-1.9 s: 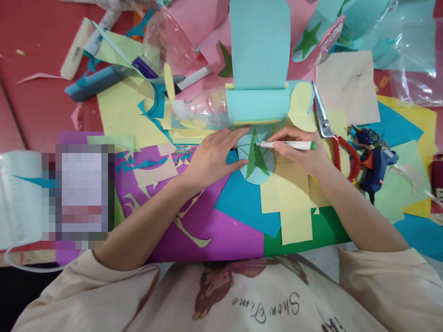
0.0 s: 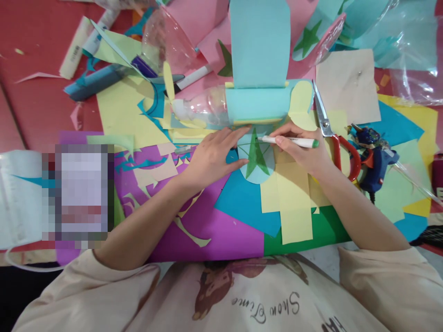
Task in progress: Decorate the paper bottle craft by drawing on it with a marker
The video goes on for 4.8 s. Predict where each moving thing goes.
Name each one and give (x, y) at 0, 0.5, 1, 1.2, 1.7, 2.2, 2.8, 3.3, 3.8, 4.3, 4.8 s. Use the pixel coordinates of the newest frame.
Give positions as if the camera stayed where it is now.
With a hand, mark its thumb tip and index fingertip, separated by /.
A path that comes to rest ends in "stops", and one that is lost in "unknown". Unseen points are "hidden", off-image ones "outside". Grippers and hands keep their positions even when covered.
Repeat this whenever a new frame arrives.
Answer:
right hand: (273, 139)/(271, 143) (275, 138)/(272, 141) (275, 143)/(273, 147) (274, 143)/(274, 148) (275, 139)/(274, 142) (280, 137)/(271, 139) (275, 138)/(273, 145) (274, 141)/(273, 150) (276, 144)/(277, 152) (275, 137)/(271, 143) (277, 142)/(279, 151)

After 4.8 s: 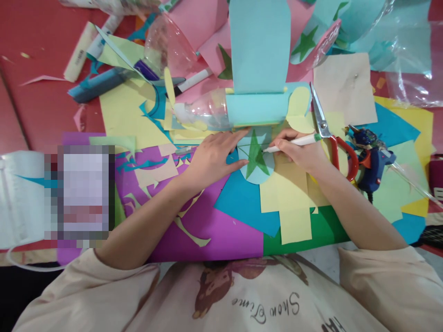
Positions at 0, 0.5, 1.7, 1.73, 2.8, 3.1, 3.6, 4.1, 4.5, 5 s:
right hand: (276, 143)/(278, 151) (274, 137)/(271, 144) (281, 140)/(279, 149) (282, 139)/(278, 148) (282, 141)/(278, 148) (279, 135)/(274, 143) (279, 141)/(281, 149) (280, 136)/(276, 143) (281, 140)/(281, 149) (284, 135)/(278, 143)

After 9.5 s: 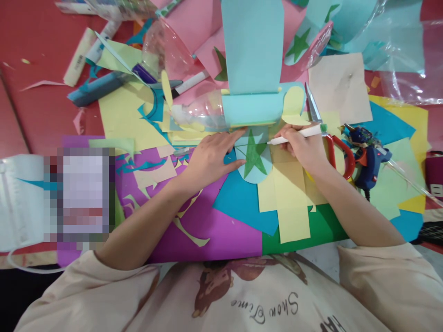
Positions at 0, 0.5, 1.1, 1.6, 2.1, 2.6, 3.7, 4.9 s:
white marker with green tip: (296, 136) (297, 136) (298, 134) (299, 134) (287, 147) (268, 154) (266, 154) (269, 153)
right hand: (282, 131)/(278, 143) (283, 132)/(280, 143) (284, 131)/(278, 142) (284, 132)/(280, 141) (269, 143)/(266, 147) (258, 155)/(251, 153) (256, 155)/(247, 152) (258, 154)/(251, 151)

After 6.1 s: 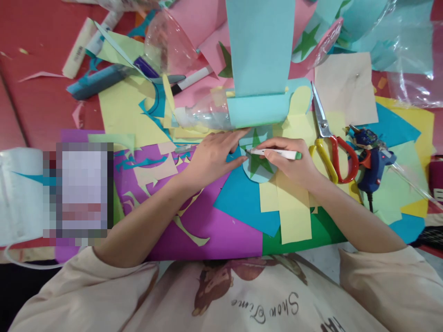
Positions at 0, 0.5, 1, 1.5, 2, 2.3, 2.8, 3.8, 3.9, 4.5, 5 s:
white marker with green tip: (275, 153) (276, 153) (276, 153) (277, 152) (280, 147) (279, 149) (279, 151) (279, 147) (280, 147) (281, 146) (281, 149)
right hand: (263, 152)/(256, 156) (265, 152)/(258, 156) (266, 152)/(259, 156) (267, 150)/(261, 156) (268, 144)/(266, 147) (267, 148)/(265, 149) (267, 150)/(266, 157) (268, 144)/(268, 150) (268, 145)/(268, 150) (270, 143)/(268, 149) (271, 149)/(271, 155)

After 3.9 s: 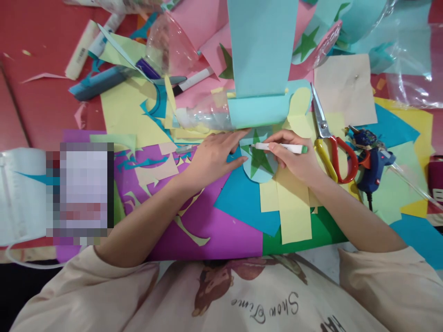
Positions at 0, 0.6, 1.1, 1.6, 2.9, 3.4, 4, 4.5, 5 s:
white marker with green tip: (280, 148) (281, 146) (281, 149) (281, 147) (282, 145) (282, 145) (281, 149) (318, 153) (326, 100)
plastic bottle airplane craft with blue paper wings: (248, 112) (248, 112) (248, 112) (248, 112) (248, 112) (248, 112) (248, 112) (248, 112) (246, 101)
right hand: (268, 145)/(268, 150) (270, 143)/(268, 149) (271, 149)/(271, 155) (270, 144)/(268, 150) (272, 141)/(273, 149) (272, 142)/(270, 149) (270, 148)/(268, 156) (312, 159)/(308, 130) (299, 115)/(314, 82)

